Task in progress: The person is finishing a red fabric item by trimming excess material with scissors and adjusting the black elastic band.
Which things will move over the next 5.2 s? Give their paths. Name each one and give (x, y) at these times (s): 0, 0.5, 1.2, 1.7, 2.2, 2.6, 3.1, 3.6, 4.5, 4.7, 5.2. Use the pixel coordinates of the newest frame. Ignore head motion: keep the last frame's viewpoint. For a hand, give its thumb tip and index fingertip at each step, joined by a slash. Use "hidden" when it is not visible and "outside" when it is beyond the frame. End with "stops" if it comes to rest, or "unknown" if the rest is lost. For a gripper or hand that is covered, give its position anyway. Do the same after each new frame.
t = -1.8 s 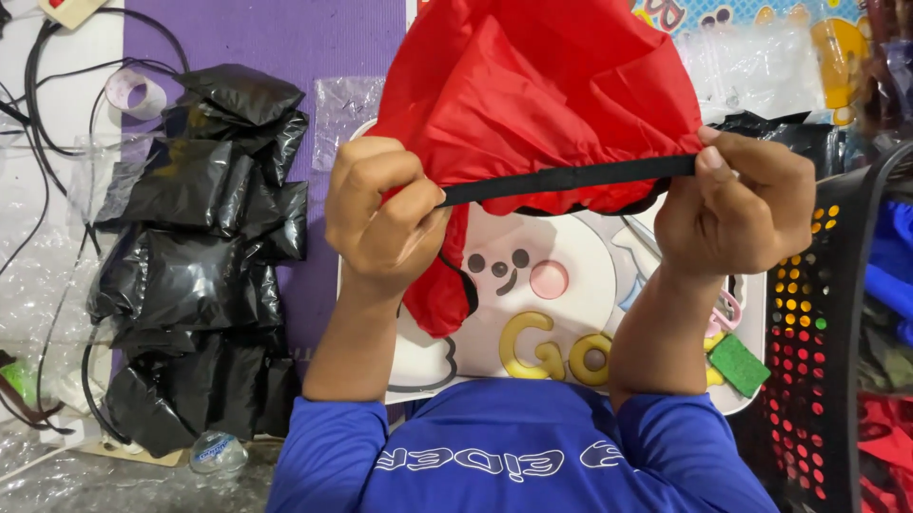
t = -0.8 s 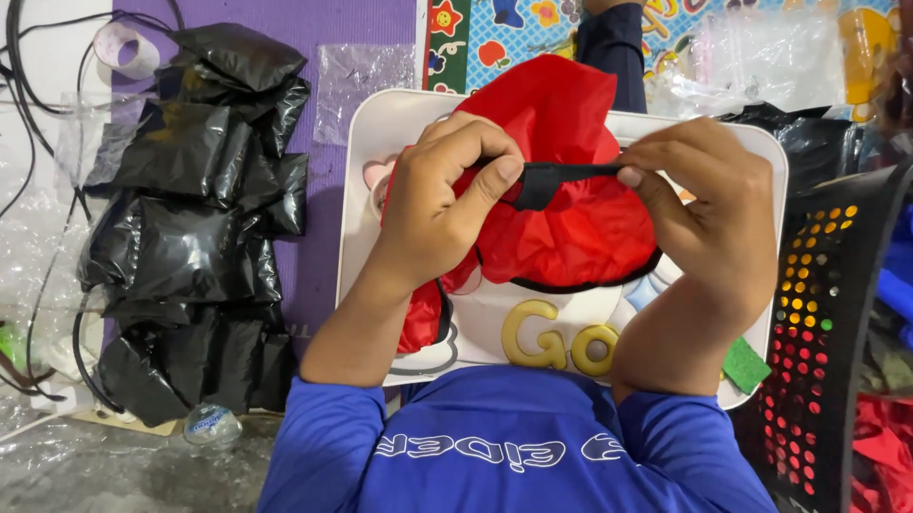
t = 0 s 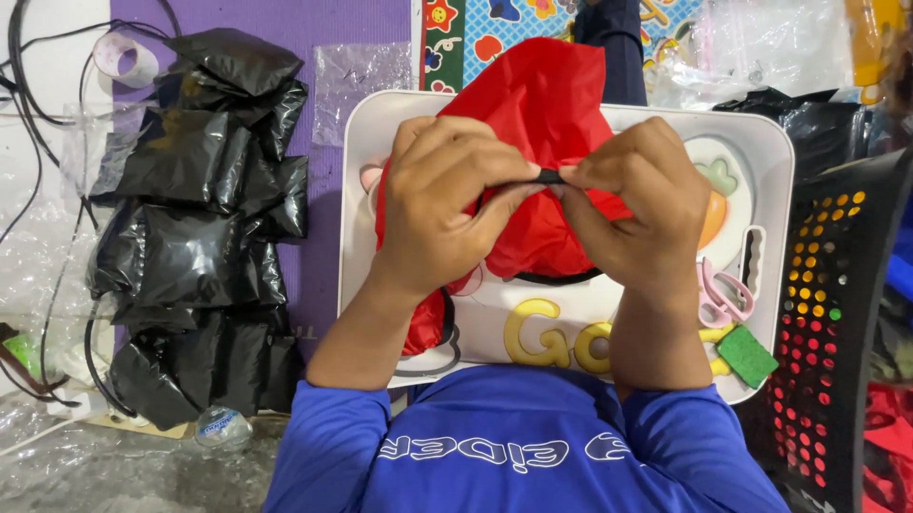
red fabric cover with black elastic band: (525, 164) (516, 148) (513, 147) (509, 141) (504, 138) (500, 142) (508, 148) (522, 150) (517, 206) (520, 207) (531, 199)
left hand: (541, 174)/(531, 180) (513, 181)/(519, 197) (517, 194)/(515, 222) (504, 193)/(509, 228) (497, 195)/(499, 233) (486, 201)/(495, 238) (514, 168)/(510, 177) (507, 161)/(518, 164) (534, 158)/(545, 175) (538, 175)/(546, 165) (544, 177)/(546, 165)
right hand: (561, 166)/(580, 181) (581, 169)/(580, 196) (582, 187)/(593, 199) (567, 180)/(565, 190) (556, 191)/(562, 212) (577, 190)/(587, 213) (540, 195)/(584, 198) (541, 178)/(564, 163) (573, 157)/(561, 164) (578, 156)/(568, 160) (571, 156)/(569, 155)

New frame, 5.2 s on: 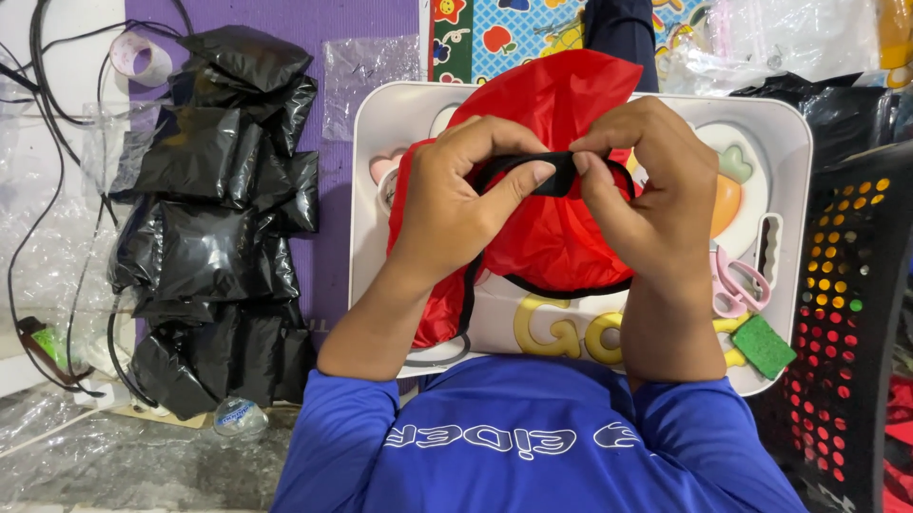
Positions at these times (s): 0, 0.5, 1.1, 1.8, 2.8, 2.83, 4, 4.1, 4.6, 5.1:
red fabric cover with black elastic band: (535, 188) (547, 159) (543, 140) (541, 129) (512, 105) (513, 107) (513, 135) (506, 132) (497, 135) (489, 130)
pink-handled scissors: (720, 264) (720, 264) (720, 264) (720, 264) (720, 264) (720, 264) (720, 264) (720, 264) (720, 264) (688, 239)
left hand: (548, 166)/(550, 153) (536, 145)/(541, 169) (519, 140)/(518, 179) (580, 193)/(582, 178) (541, 169)/(523, 146) (542, 168)/(524, 145) (512, 117)/(509, 114) (516, 117)/(513, 111) (516, 117)/(516, 111) (525, 136)/(514, 122)
right hand: (575, 144)/(573, 143) (602, 131)/(608, 165) (623, 148)/(610, 163) (632, 155)/(624, 191) (584, 144)/(580, 147) (583, 144)/(579, 147) (745, 206)/(749, 205) (736, 267)/(753, 255) (711, 305)/(733, 285) (738, 305)/(745, 298)

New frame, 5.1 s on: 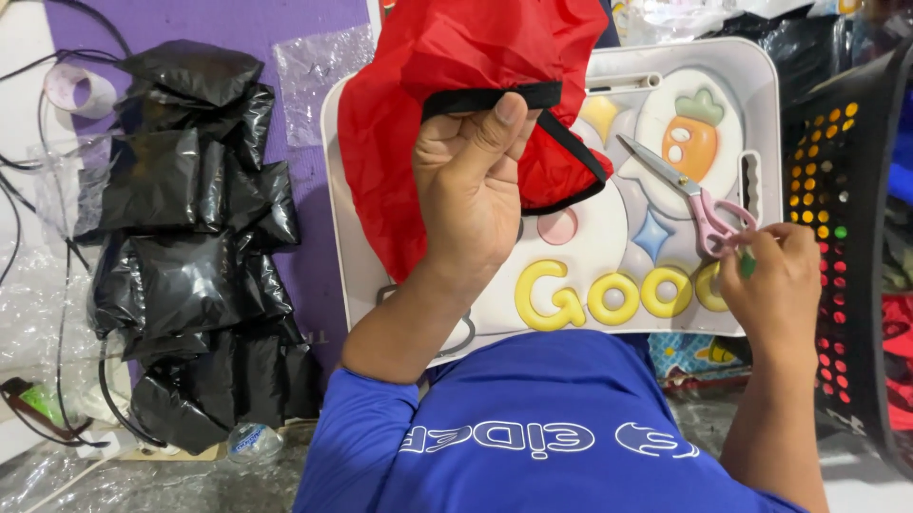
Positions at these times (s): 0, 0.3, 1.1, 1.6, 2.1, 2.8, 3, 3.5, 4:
red fabric cover with black elastic band: (471, 108) (457, 104) (429, 71) (409, 67) (415, 59) stops
pink-handled scissors: (692, 190) (684, 191) (718, 209) (616, 206) (664, 220) (683, 226) (706, 224) (726, 219) (702, 195)
left hand: (510, 109)/(496, 95) (501, 99)/(484, 86) (505, 94)/(453, 34) (497, 99)/(431, 36) (482, 96)/(442, 47) (473, 92)/(453, 58) (472, 94)/(453, 60) (471, 91)/(455, 64) (464, 88)/(439, 43)
right hand: (734, 250)/(739, 242) (719, 238)/(724, 214) (589, 264)/(622, 204) (572, 232)/(597, 198) (584, 228)/(609, 196) (612, 201)/(662, 194) (630, 180)/(677, 182) (639, 176)/(688, 182) (610, 193)/(667, 180)

